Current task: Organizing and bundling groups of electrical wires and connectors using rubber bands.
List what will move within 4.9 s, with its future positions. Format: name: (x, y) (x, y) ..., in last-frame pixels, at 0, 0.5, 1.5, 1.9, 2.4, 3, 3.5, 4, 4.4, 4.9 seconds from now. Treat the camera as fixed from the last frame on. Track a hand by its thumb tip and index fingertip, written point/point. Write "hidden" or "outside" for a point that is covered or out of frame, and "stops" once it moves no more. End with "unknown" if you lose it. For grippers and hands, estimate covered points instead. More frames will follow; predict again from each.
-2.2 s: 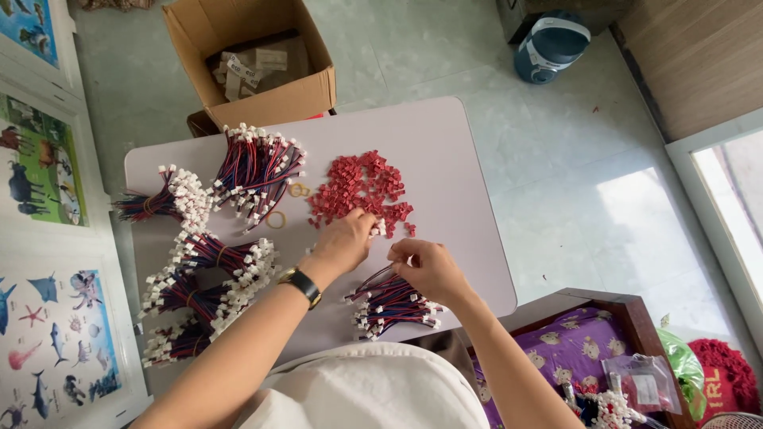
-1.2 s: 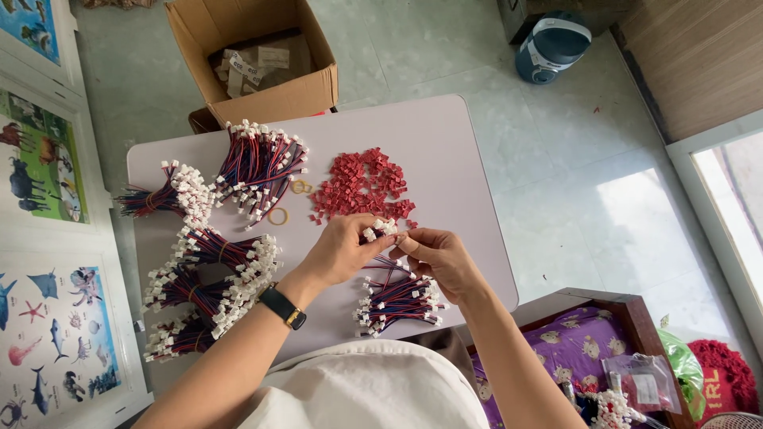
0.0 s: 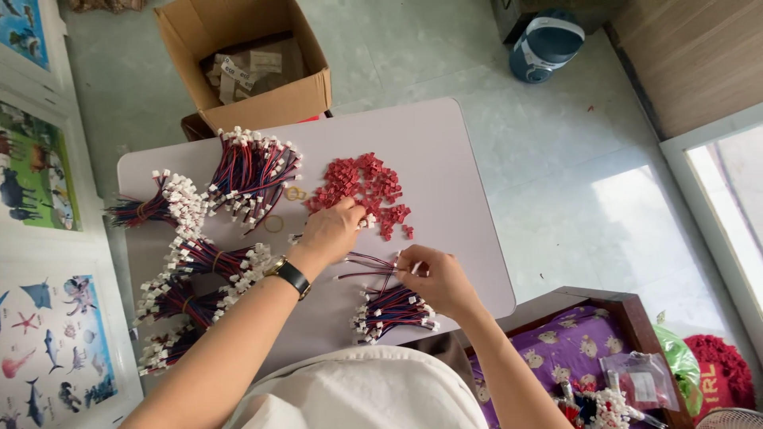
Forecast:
bunch of wires with white connectors: (366, 222) (364, 230) (360, 218) (348, 206) (370, 235) (369, 238) (370, 246) (376, 233) (367, 228) (367, 234)
red and blue connector wire: (372, 259) (367, 259) (360, 255) (358, 255) (372, 258) (388, 276) (391, 282) hidden hidden hidden
left hand: (355, 228)/(358, 221) (350, 231)/(359, 227) (352, 229)/(350, 223) (348, 217)/(348, 207) (364, 244)/(359, 238) (393, 252)/(378, 255) (383, 258)/(383, 256) (383, 243)/(386, 235) (365, 241)/(366, 238) (380, 254)/(367, 240)
right hand: (403, 278)/(402, 270) (389, 267)/(391, 260) (384, 264)/(382, 258) (384, 268)/(383, 263) (386, 266)/(384, 267) (397, 246)/(391, 248) (395, 249)/(391, 253) (400, 230)/(395, 233) (394, 269)/(398, 263) (391, 262)/(389, 257)

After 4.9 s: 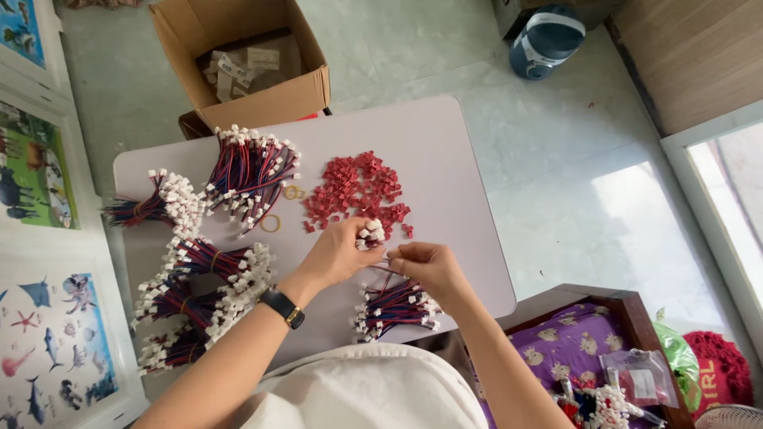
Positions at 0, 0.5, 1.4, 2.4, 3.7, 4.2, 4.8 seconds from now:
red and blue connector wire: (383, 268) (390, 284) (391, 287) hidden hidden hidden hidden
red and blue connector wire: (371, 285) (371, 285) (371, 285) (371, 285) (350, 278) (383, 289) (392, 289)
left hand: (383, 256)/(370, 241) (390, 259)/(389, 244) (392, 251)/(392, 242) (374, 244)/(376, 241) (350, 240)/(351, 231) (375, 250)/(365, 246) (382, 257)/(373, 254)
right hand: (394, 263)/(392, 258) (402, 243)/(397, 245) (405, 239)/(400, 251) (393, 231)/(392, 249) (386, 271)/(382, 264) (383, 244)/(379, 246) (391, 244)/(387, 248)

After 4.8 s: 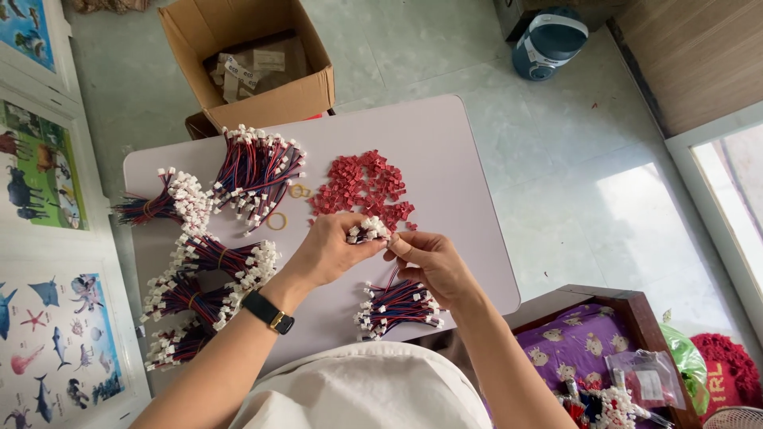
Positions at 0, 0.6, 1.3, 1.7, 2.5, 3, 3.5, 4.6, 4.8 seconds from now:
bunch of wires with white connectors: (368, 230) (366, 223) (374, 225) (343, 206) (360, 217) (371, 228) (372, 235) (360, 218) (360, 213)
red and blue connector wire: hidden (391, 278) (391, 278) (396, 268) (376, 260) (385, 243) (389, 242) hidden hidden
left hand: (384, 248)/(374, 246) (392, 229)/(371, 248) (401, 240)/(382, 245) (359, 215)/(354, 235) (382, 235)/(369, 238) (387, 242)/(381, 235) (382, 249)/(373, 254) (358, 233)/(353, 225) (362, 226)/(353, 220)
right hand: (392, 236)/(388, 241) (393, 224)/(389, 230) (400, 226)/(393, 229) (405, 245)/(409, 241) (386, 241)/(388, 239) (396, 235)/(393, 235) (393, 240)/(389, 245) (404, 278)/(403, 276) (408, 274)/(404, 273)

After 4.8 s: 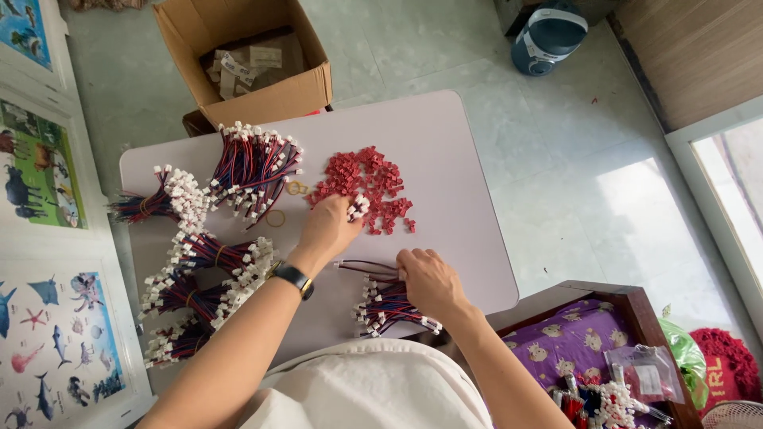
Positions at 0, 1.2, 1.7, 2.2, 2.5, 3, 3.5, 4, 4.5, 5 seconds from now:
bunch of wires with white connectors: (358, 209) (360, 209) (364, 214) (365, 215) (323, 189) (356, 206) (364, 220) (367, 214) (349, 205) (370, 218)
red and blue connector wire: (367, 262) (383, 223) (381, 218) (383, 214) hidden hidden hidden hidden hidden hidden
red and blue connector wire: (366, 269) (366, 269) (366, 269) (366, 269) (363, 267) (366, 262) (383, 231) (387, 220) hidden hidden
red and blue connector wire: hidden hidden hidden hidden hidden hidden hidden hidden (395, 277) (388, 256)
left hand: (360, 222)/(351, 216) (382, 223)/(364, 230) (377, 225)/(366, 229) (380, 224)/(371, 227) (349, 197)/(338, 223) (362, 222)/(353, 216) (376, 235)/(366, 238) (396, 228)/(362, 238) (362, 221)/(350, 236) (371, 229)/(362, 228)
right hand: (406, 270)/(402, 269) (395, 213)/(387, 218) (391, 214)/(386, 225) (393, 212)/(387, 222) (391, 264)/(400, 256) (392, 249)/(388, 245) (388, 231)/(399, 215) (396, 221)/(396, 228) (436, 256)/(425, 250) (411, 240)/(408, 240)

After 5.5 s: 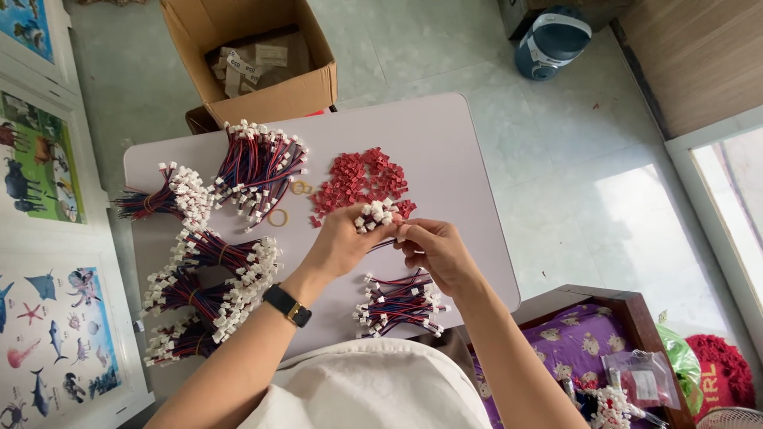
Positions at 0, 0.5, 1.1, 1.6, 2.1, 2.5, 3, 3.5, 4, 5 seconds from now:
red and blue connector wire: (381, 245) (367, 252) (376, 275) (376, 270) (360, 268) (389, 234) (388, 226) (397, 220) hidden hidden
red and blue connector wire: hidden hidden hidden hidden hidden hidden hidden hidden (399, 280) (386, 266)
left hand: (402, 229)/(380, 240) (382, 223)/(370, 228) (374, 236)/(376, 222) (376, 238)/(372, 231) (380, 238)/(368, 239) (385, 230)/(372, 232) (384, 235)/(376, 237) (389, 235)/(386, 230) (377, 239)/(371, 230) (397, 225)/(387, 230)
right hand: (401, 231)/(393, 230) (405, 233)/(401, 232) (404, 250)/(398, 249) (398, 242)/(395, 244) (383, 240)/(382, 246) (392, 228)/(388, 230) (393, 224)/(387, 232) (398, 221)/(395, 229) (436, 268)/(431, 266) (402, 225)/(396, 226)

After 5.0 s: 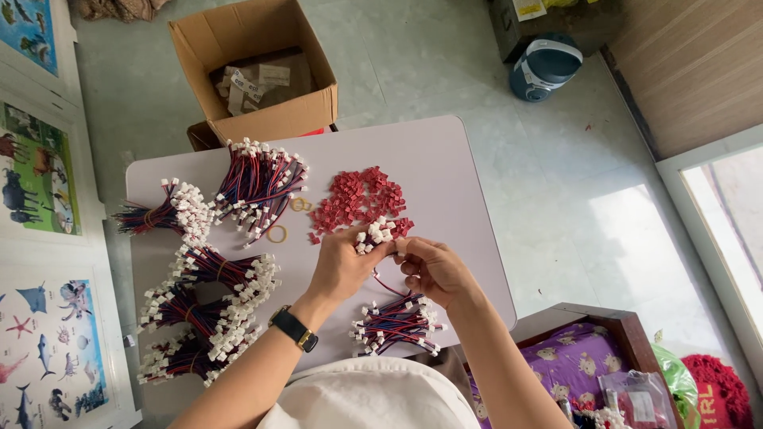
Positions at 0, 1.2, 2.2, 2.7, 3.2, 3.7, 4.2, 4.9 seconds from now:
bunch of wires with white connectors: (374, 235) (382, 236) (375, 231) (378, 233) (382, 230) (397, 246) (384, 245) (386, 235)
red and blue connector wire: (384, 284) (397, 244) (397, 246) (399, 241) hidden hidden hidden hidden
red and blue connector wire: hidden hidden hidden hidden hidden (400, 294) (383, 276) (400, 255)
left hand: (396, 244)/(386, 249) (396, 252)/(381, 255) (395, 248)/(375, 260) (398, 250)/(384, 256) (398, 241)/(385, 252) (385, 261)/(378, 257) (379, 263)/(371, 253) (403, 250)/(392, 251)
right hand: (401, 243)/(395, 244) (396, 241)/(403, 230) (408, 237)/(402, 247) (405, 235)/(400, 247) (410, 252)/(407, 260) (428, 282)/(430, 283) (408, 256)/(407, 254) (403, 247)/(398, 246)

